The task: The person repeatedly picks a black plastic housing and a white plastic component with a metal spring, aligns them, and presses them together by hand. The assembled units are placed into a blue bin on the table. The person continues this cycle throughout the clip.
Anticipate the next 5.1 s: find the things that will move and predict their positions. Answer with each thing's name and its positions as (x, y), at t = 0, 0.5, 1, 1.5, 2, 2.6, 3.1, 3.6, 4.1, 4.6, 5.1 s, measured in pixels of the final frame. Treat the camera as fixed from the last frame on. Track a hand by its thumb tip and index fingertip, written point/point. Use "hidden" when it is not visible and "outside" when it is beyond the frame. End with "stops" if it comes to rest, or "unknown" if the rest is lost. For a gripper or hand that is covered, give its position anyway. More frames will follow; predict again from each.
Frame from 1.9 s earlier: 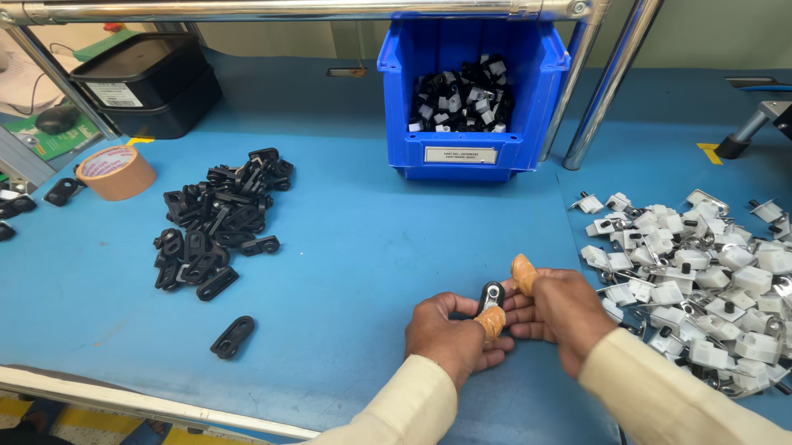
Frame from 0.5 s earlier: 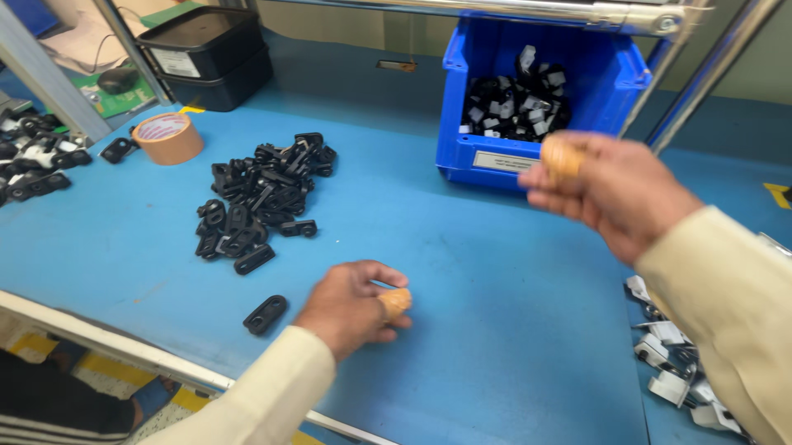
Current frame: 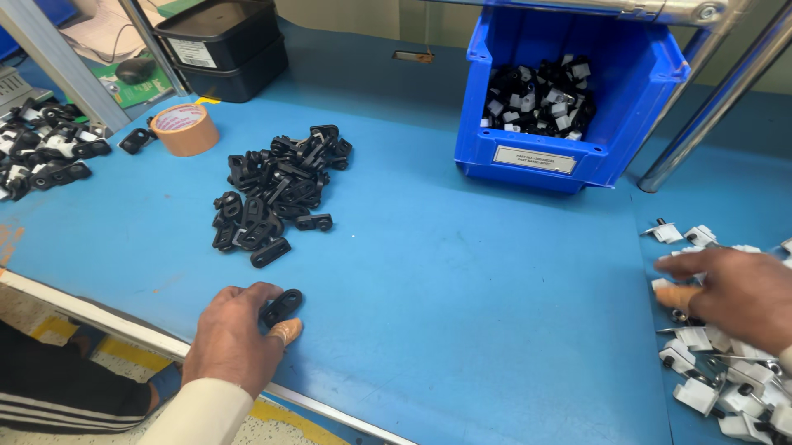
black plastic housing: (282, 305) (340, 304) (412, 325) (482, 332) (486, 335) (468, 322) (469, 324) (467, 314) (472, 330) (475, 333) (462, 318)
white component with metal spring: (662, 287) (560, 286) (553, 292) (520, 296) (493, 305) (476, 314) (472, 313) (470, 305) (466, 304) (465, 310) (464, 302)
left hand: (295, 332)/(272, 298) (348, 321)/(342, 282) (388, 343)/(409, 303) (482, 339)/(480, 275) (455, 330)/(454, 314) (450, 318)/(451, 336) (441, 313)/(453, 318) (451, 337)/(450, 331) (444, 317)/(448, 306) (451, 340)/(463, 327) (467, 330)/(437, 305)
right hand: (664, 290)/(668, 264) (559, 302)/(562, 274) (543, 298)/(555, 274) (520, 311)/(520, 285) (497, 318)/(497, 291) (484, 332)/(480, 303) (472, 323)/(470, 301) (495, 323)/(465, 293) (475, 309)/(460, 292) (476, 300)/(467, 293) (462, 307)/(468, 295)

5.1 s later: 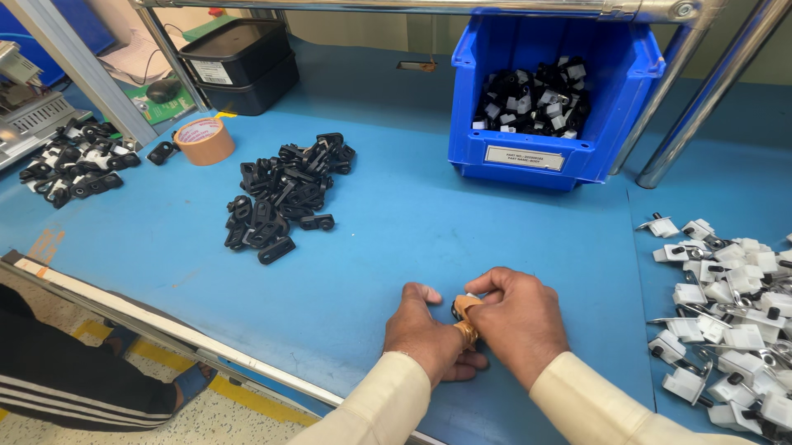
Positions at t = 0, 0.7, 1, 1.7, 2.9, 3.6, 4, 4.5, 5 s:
black plastic housing: (460, 314) (467, 313) (475, 315) (475, 317) (497, 305) (515, 310) (517, 313) (509, 308) (513, 319)
white component with metal spring: (468, 300) (463, 314) (475, 315) (475, 318) (499, 305) (515, 309) (520, 312) (509, 308) (517, 318)
left hand: (470, 328)/(441, 304) (481, 329)/(466, 297) (476, 333)/(469, 306) (480, 337)/(472, 306) (476, 314)/(489, 318) (492, 329)/(500, 320) (509, 333)/(503, 324) (491, 324)/(493, 320) (508, 337)/(504, 319)
right hand: (465, 305)/(472, 294) (486, 310)/(485, 316) (507, 319)/(485, 309) (518, 333)/(502, 319) (545, 295)/(530, 310) (542, 302)/(527, 322) (571, 306)/(537, 312) (547, 323)/(542, 293) (541, 303)/(533, 310)

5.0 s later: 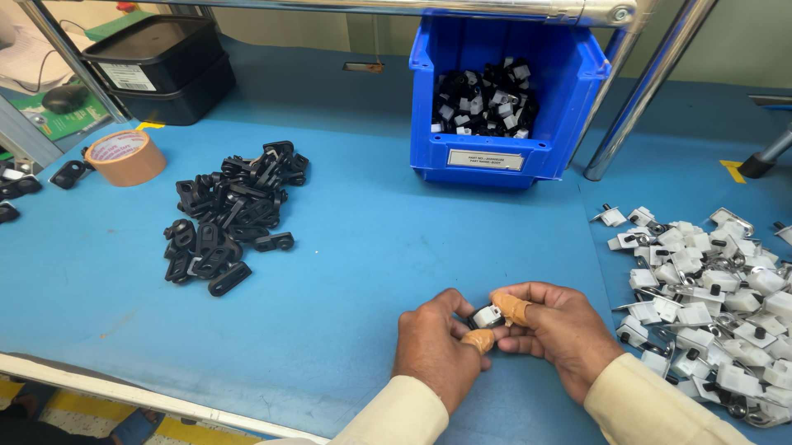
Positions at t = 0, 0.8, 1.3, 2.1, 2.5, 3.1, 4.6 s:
black plastic housing: (229, 278) (230, 276) (312, 266) (401, 291) (455, 328) (496, 332) (479, 334)
white component with metal spring: (655, 362) (655, 362) (639, 329) (563, 335) (550, 325) (514, 321) (495, 326)
left hand: (482, 337)/(475, 319) (233, 301)/(215, 278) (322, 282)/(302, 261) (380, 310)/(398, 284) (432, 338)/(444, 313) (494, 334)/(478, 329) (464, 330)/(472, 337)
right hand: (508, 298)/(500, 306) (507, 348)/(494, 316) (629, 358)/(633, 320) (573, 358)/(569, 325) (554, 348)/(562, 306) (514, 335)/(521, 313) (502, 341)/(491, 314)

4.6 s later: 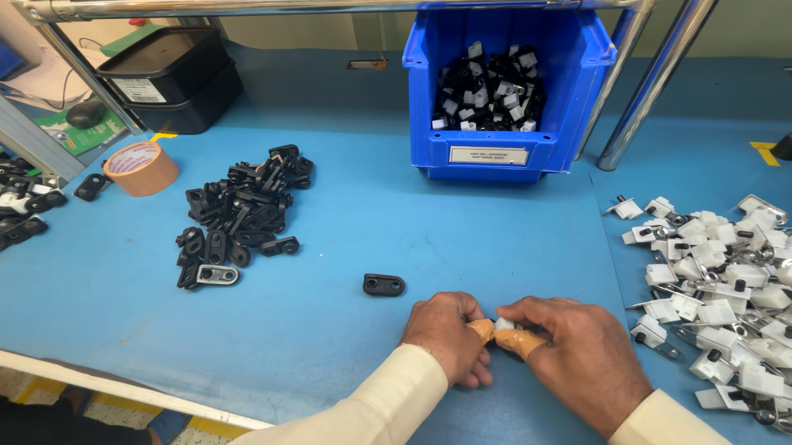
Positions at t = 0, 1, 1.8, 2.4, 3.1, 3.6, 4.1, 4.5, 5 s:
white component with metal spring: (504, 325) (501, 325) (495, 323) (487, 322) (487, 320) (488, 310) (495, 328) (487, 324) (470, 323)
left hand: (476, 327)/(484, 334) (468, 352)/(466, 356) (463, 332)/(473, 340) (464, 324)/(465, 324) (474, 334)/(471, 354) (469, 331)/(472, 335) (476, 340)/(480, 312) (492, 342)/(478, 315) (480, 346)/(468, 310)
right hand: (515, 338)/(504, 311) (505, 340)/(498, 307) (499, 332)/(487, 305) (498, 333)/(476, 305) (495, 317)/(486, 300) (491, 313)/(493, 298) (506, 308)/(499, 310) (509, 316)/(500, 306) (492, 321)/(486, 333)

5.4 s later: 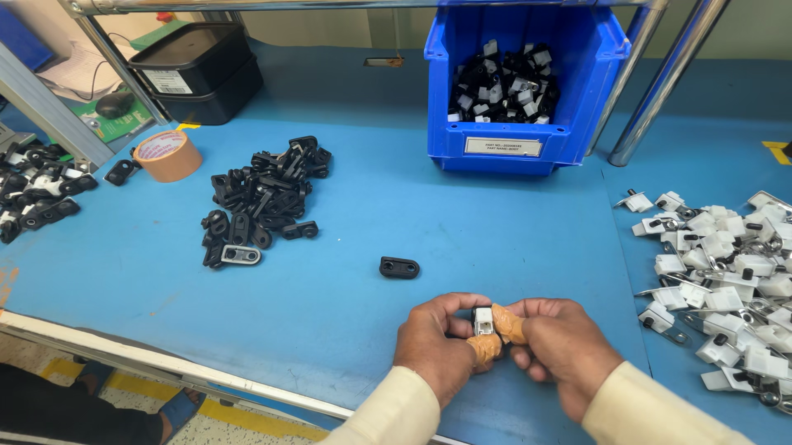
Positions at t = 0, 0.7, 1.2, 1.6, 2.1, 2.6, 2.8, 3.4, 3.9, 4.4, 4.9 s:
black plastic housing: (484, 321) (487, 313) (484, 306) (480, 308) (489, 315) (514, 303) (522, 301) (516, 296) (523, 304) (525, 314) (518, 307)
white component with metal spring: (484, 320) (485, 309) (483, 303) (479, 304) (495, 315) (514, 301) (519, 305) (518, 292) (526, 303) (527, 315) (522, 305)
left hand: (492, 345)/(489, 307) (492, 336)/(485, 298) (490, 322)/(479, 298) (492, 321)/(475, 295) (502, 336)/(481, 305) (494, 308)/(500, 304) (494, 326)/(506, 305) (502, 317)/(506, 309) (519, 323)/(512, 304) (521, 344)/(511, 322) (517, 321)/(511, 322)
right hand: (518, 330)/(499, 327) (520, 341)/(506, 334) (518, 324)/(507, 332) (516, 322)/(506, 330) (524, 327)/(511, 324) (548, 294)/(534, 306) (540, 310)/(530, 308) (542, 320)/(526, 313) (549, 313)/(533, 309) (545, 298)/(536, 307) (549, 304)/(533, 281)

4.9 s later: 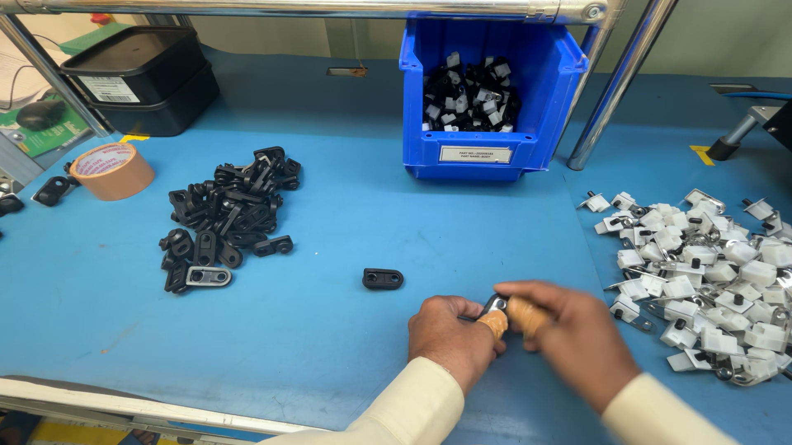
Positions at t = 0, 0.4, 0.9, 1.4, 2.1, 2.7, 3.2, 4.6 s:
black plastic housing: (382, 279) (382, 279) (382, 279) (382, 279) (382, 280) (449, 305) (455, 309) (467, 313)
white component with metal spring: (625, 309) (625, 309) (625, 309) (625, 311) (626, 312) (626, 326) (517, 315) (482, 308)
left hand: (494, 322)/(488, 324) (486, 309)/(491, 310) (485, 330)/(482, 311) (359, 307)/(355, 287) (375, 289)/(368, 270) (433, 302)/(437, 290) (445, 311)/(434, 298) (458, 310)/(466, 316)
right hand: (521, 303)/(506, 283) (518, 303)/(502, 293) (513, 304)/(500, 305) (575, 252)/(562, 242) (641, 332)/(630, 302) (617, 342)/(629, 305) (508, 322)/(516, 293) (496, 318)/(476, 292)

